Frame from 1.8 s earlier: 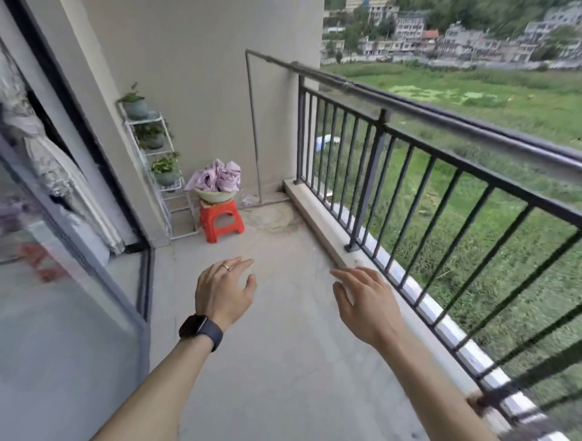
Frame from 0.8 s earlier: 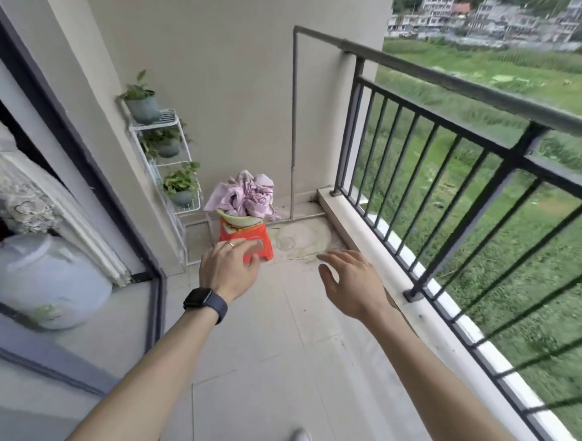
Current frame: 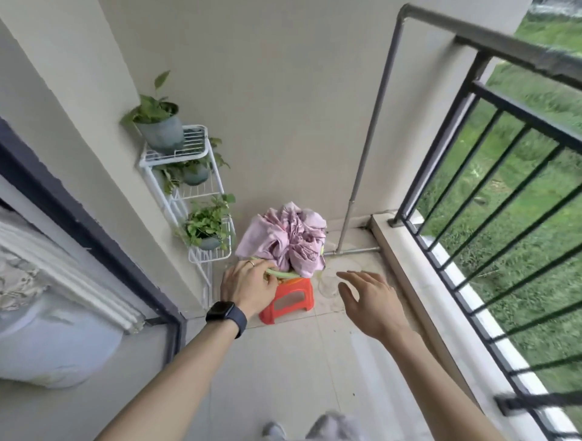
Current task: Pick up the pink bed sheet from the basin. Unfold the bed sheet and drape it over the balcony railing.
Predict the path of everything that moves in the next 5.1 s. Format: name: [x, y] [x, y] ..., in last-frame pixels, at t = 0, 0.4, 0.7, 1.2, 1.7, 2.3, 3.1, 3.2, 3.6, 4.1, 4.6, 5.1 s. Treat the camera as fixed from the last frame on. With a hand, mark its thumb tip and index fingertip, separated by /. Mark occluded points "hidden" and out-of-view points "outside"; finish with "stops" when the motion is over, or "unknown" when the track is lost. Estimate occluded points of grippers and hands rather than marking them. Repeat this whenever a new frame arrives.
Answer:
pink floral bed sheet: [286, 238] [286, 238] [286, 238] [289, 233] [286, 234] [284, 208] [288, 216] [284, 215] [286, 207] [288, 143] [294, 43] [314, 48]
left hand: [272, 275]/[274, 265] [275, 219]/[275, 215] [278, 216]/[279, 215] [286, 232]/[273, 226] [265, 230]/[266, 223] [286, 197]/[268, 184] [279, 192]/[279, 194] [277, 205]/[278, 206] [264, 189]/[270, 185] [283, 101]/[286, 108] outside outside
right hand: [342, 285]/[337, 274] [325, 227]/[322, 223] [319, 211]/[317, 211] [300, 236]/[312, 238] [293, 228]/[294, 232] [293, 180]/[287, 188] [301, 205]/[287, 224] [302, 195]/[285, 208] [301, 192]/[303, 191] [307, 73]/[309, 75] outside outside

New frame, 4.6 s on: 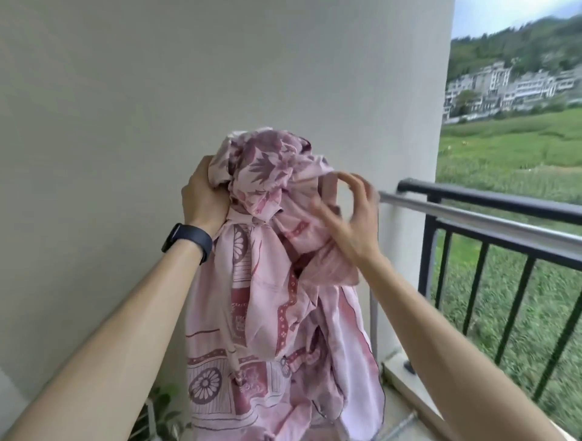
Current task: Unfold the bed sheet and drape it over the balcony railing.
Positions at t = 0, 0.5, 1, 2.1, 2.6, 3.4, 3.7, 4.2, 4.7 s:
pink floral bed sheet: [277, 282] [305, 274] [320, 282] [289, 301] [262, 257] [371, 180] [458, 208] outside outside
left hand: [221, 181]/[224, 173] [276, 235]/[279, 233] [289, 283]/[276, 273] [170, 203]/[175, 189] [164, 200]/[159, 191] [307, 134]/[303, 130] [404, 129]/[399, 129] outside outside
right hand: [308, 202]/[332, 180] [312, 211]/[309, 205] [341, 206]/[341, 201] [374, 266]/[369, 261] [325, 187]/[324, 185] [473, 111]/[485, 103] outside outside outside

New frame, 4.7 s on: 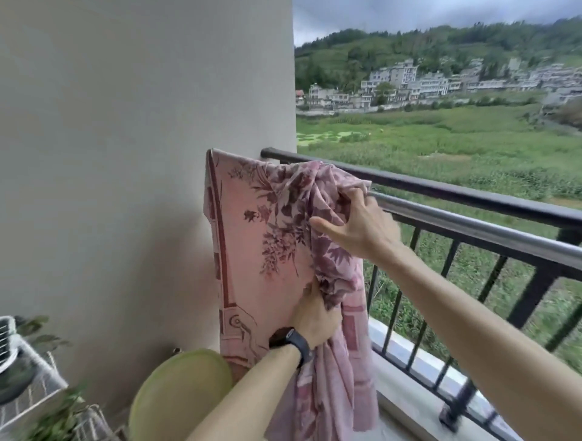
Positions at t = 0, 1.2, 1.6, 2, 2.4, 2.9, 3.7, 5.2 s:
pink floral bed sheet: [296, 264] [259, 229] [254, 229] [236, 222] [233, 215] [248, 206] [260, 216] [262, 227]
left hand: [335, 308]/[324, 280] [219, 200]/[220, 203] [222, 206]/[224, 211] [214, 166]/[219, 176] [196, 132]/[203, 128] [237, 118]/[240, 108] [216, 132]/[218, 138] [233, 155]/[225, 151]
right hand: [313, 217]/[350, 191] [294, 226]/[333, 238] [272, 239]/[277, 259] [271, 184]/[263, 196] [278, 163]/[276, 172] [326, 146]/[332, 154] [309, 161]/[323, 158] [304, 187]/[328, 192]

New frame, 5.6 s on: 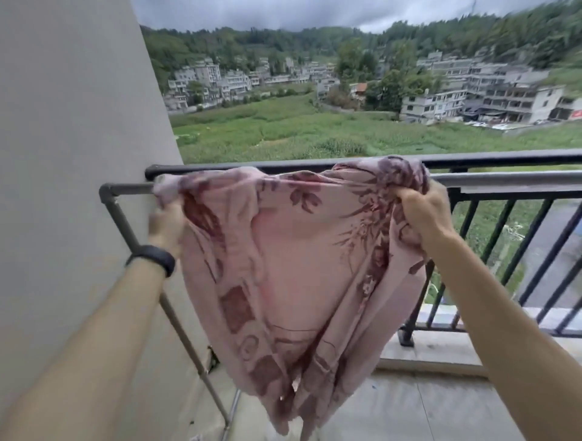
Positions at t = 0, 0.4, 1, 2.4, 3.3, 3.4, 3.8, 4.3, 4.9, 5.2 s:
pink floral bed sheet: [300, 268] [306, 289] [310, 287] [265, 255] [275, 262] [275, 262] [285, 257] [296, 257] [355, 269] [382, 272]
left hand: [182, 189]/[182, 197] [186, 208]/[171, 207] [197, 227]/[197, 230] [96, 185]/[102, 191] [92, 199]/[96, 196] [97, 188]/[105, 187] [99, 179]/[101, 181] [266, 183]/[265, 181] [294, 175]/[291, 181] [302, 175]/[292, 187]
right hand: [394, 189]/[393, 194] [428, 190]/[446, 197] [373, 265]/[396, 230] [195, 191]/[215, 186] [192, 193]/[209, 182] [202, 189]/[217, 184] [231, 189]/[252, 184] [320, 185]/[322, 176] [399, 183]/[403, 181] [492, 196]/[501, 168]

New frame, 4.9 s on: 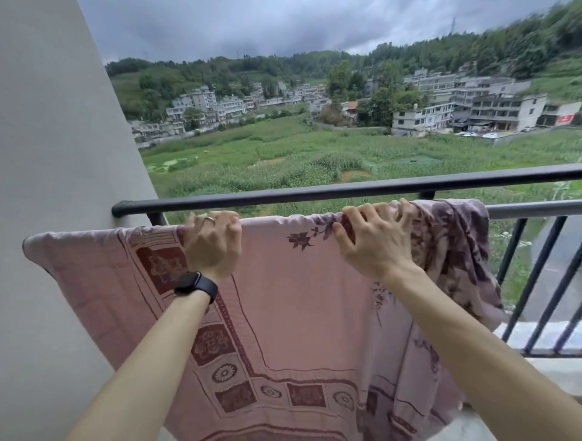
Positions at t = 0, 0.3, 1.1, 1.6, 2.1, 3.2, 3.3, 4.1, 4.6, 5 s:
pink floral bed sheet: [296, 318] [322, 322] [384, 321] [441, 306] [462, 328] [526, 312] [558, 318] outside outside outside
left hand: [229, 220]/[231, 224] [238, 219]/[234, 230] [372, 216]/[355, 221] [378, 214]/[354, 219] [445, 205]/[419, 217] [431, 205]/[409, 215] [460, 201]/[439, 208] outside/[566, 209] outside outside
right hand: [336, 225]/[345, 220] [432, 236]/[439, 205] outside/[527, 228] outside outside outside outside outside outside outside

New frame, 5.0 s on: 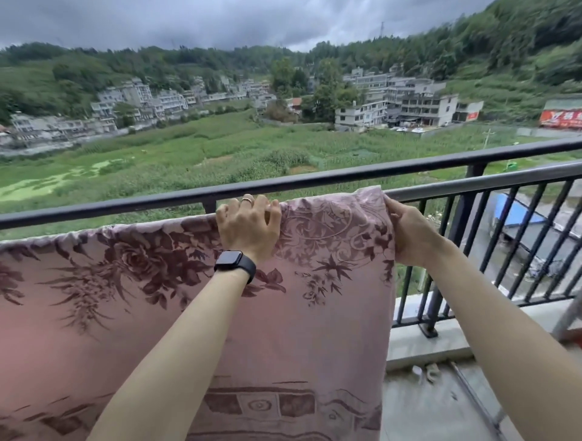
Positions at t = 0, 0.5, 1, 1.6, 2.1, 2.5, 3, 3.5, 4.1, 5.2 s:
pink floral bed sheet: [218, 318] [282, 303] [284, 306] [335, 299] [437, 286] [462, 273] [488, 259] outside outside outside
left hand: [272, 206]/[262, 211] [264, 203]/[253, 212] [357, 202]/[333, 203] [418, 192]/[397, 185] [416, 189]/[402, 193] [547, 171]/[514, 181] outside/[557, 168] outside/[573, 170] outside outside
right hand: [381, 194]/[349, 214] [448, 175]/[422, 188] [455, 163]/[433, 182] [493, 184]/[469, 198] outside outside outside outside outside outside

